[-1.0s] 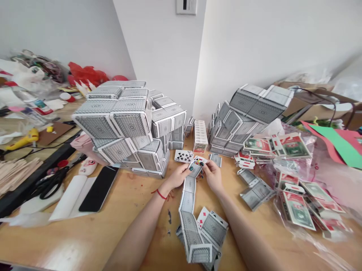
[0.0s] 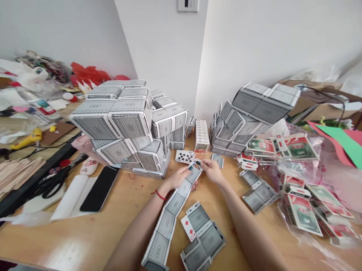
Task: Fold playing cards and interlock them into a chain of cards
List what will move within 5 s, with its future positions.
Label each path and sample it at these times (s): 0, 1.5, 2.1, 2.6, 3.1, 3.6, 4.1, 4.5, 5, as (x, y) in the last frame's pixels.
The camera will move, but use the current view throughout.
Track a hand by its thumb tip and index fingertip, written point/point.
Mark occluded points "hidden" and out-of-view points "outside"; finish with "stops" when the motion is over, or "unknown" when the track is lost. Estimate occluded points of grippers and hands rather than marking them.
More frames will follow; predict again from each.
chain of interlocked playing cards: (170, 215) (174, 219) (175, 219) (173, 221) (175, 220) (173, 221) (173, 220) (176, 217) (174, 215)
left hand: (193, 170)/(198, 172) (193, 168)/(198, 177) (191, 169)/(199, 176) (194, 172)/(199, 177) (194, 173)/(200, 169) (193, 172)/(199, 168) (192, 170)/(197, 170) (187, 164)/(199, 173) (189, 170)/(196, 166)
right hand: (199, 163)/(200, 169) (202, 179)/(192, 169) (196, 167)/(194, 176) (193, 169)/(186, 170) (195, 170)/(188, 166) (198, 171)/(189, 166) (202, 175)/(193, 166) (198, 170)/(194, 163) (196, 163)/(193, 157)

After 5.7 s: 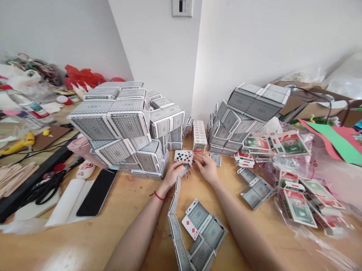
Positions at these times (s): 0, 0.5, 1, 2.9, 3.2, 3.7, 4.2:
chain of interlocked playing cards: (173, 215) (175, 217) (176, 217) (192, 214) (197, 200) (197, 198) (194, 205)
flat panel of interlocked cards: (204, 233) (204, 233) (204, 233) hidden (220, 176) (218, 176) (219, 163)
left hand: (186, 166)/(191, 166) (187, 167)/(192, 168) (177, 159)/(190, 174) (179, 159)/(192, 166) (180, 159)/(191, 165) (176, 157)/(190, 165) (177, 157)/(191, 165)
right hand: (197, 161)/(195, 155) (211, 163)/(215, 155) (205, 168)/(212, 158) unknown

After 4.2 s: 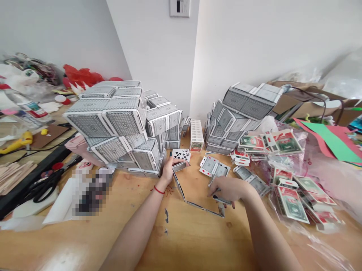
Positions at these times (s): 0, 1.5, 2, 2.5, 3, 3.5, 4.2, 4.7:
left hand: (173, 155)/(187, 163) (183, 165)/(182, 163) (182, 166)/(189, 166) (180, 166)/(188, 164) (180, 166)/(187, 164) (180, 166)/(188, 164) (182, 169)/(190, 168) (183, 169)/(190, 168)
right hand: (220, 196)/(209, 198) (197, 172)/(196, 168) (199, 172)/(201, 175) (199, 172)/(202, 176) (199, 173)/(200, 176) (199, 173)/(200, 176) (197, 174)/(196, 175) (196, 175)/(194, 175)

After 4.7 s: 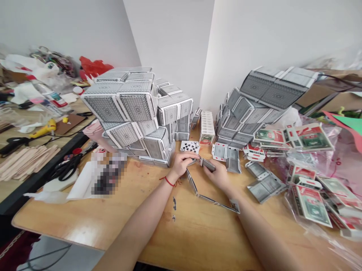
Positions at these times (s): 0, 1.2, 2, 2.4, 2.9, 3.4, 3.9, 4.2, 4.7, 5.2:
chain of interlocked playing cards: (200, 196) (201, 194) (202, 196) (202, 196) (195, 202) (198, 202) (200, 195) (198, 195) stops
folded grey-backed card: (208, 166) (210, 165) (209, 166) (209, 165) (211, 161) (208, 160) (200, 162) (200, 163) (199, 164) (198, 162)
black-suit playing card: hidden hidden hidden hidden (189, 146) (189, 146) (189, 146) (189, 146) (190, 147) (201, 149)
left hand: (192, 159)/(200, 159) (192, 158)/(199, 159) (197, 161)/(202, 160) (199, 161)/(203, 155) (200, 161)/(205, 156) (201, 161)/(205, 156) (194, 157)/(199, 157) (193, 159)/(199, 158) (193, 159)/(200, 159) (192, 155)/(198, 157)
right hand: (205, 166)/(203, 167) (206, 167)/(204, 166) (205, 166)/(204, 166) (206, 167)/(206, 164) (213, 164)/(211, 159) (209, 164)/(207, 161) (210, 169)/(201, 163) (205, 159)/(200, 154) (197, 156)/(198, 146) (208, 156)/(207, 160)

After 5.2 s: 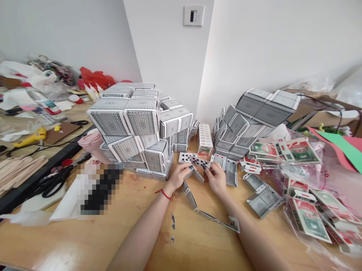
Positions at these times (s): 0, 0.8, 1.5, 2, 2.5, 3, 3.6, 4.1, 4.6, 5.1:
chain of interlocked playing cards: (198, 211) (201, 209) (203, 203) (203, 202) (203, 202) (203, 201) (203, 204) (204, 205) (206, 205) (201, 211)
black-suit playing card: (201, 162) (210, 180) (209, 180) (209, 179) (209, 179) (206, 179) (204, 182) (201, 179) stops
left hand: (192, 168)/(198, 169) (191, 165)/(196, 167) (192, 167)/(194, 166) (192, 166)/(193, 164) (192, 166)/(193, 164) (192, 166)/(194, 164) (194, 168)/(198, 165) stops
right hand: (207, 168)/(207, 172) (220, 187)/(215, 183) (219, 188)/(213, 182) (219, 188)/(212, 182) (219, 187)/(212, 181) (218, 189)/(209, 182) (212, 187)/(203, 182) (208, 186)/(203, 184) (209, 187)/(202, 183) (207, 184)/(201, 179)

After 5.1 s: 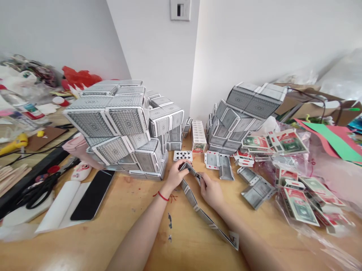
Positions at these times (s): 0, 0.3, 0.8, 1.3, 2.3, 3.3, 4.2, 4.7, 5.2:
chain of interlocked playing cards: (197, 208) (201, 202) stops
black-suit playing card: (195, 175) (198, 177) (200, 179) (199, 178) (201, 176) (201, 174) (201, 176) stops
right hand: (202, 181)/(197, 177) (201, 182)/(196, 175) (205, 183)/(197, 177) (205, 182)/(197, 174) (207, 178)/(200, 176) (204, 177)/(203, 180) (206, 179)/(202, 179) (208, 177)/(203, 177) (205, 176)/(200, 177)

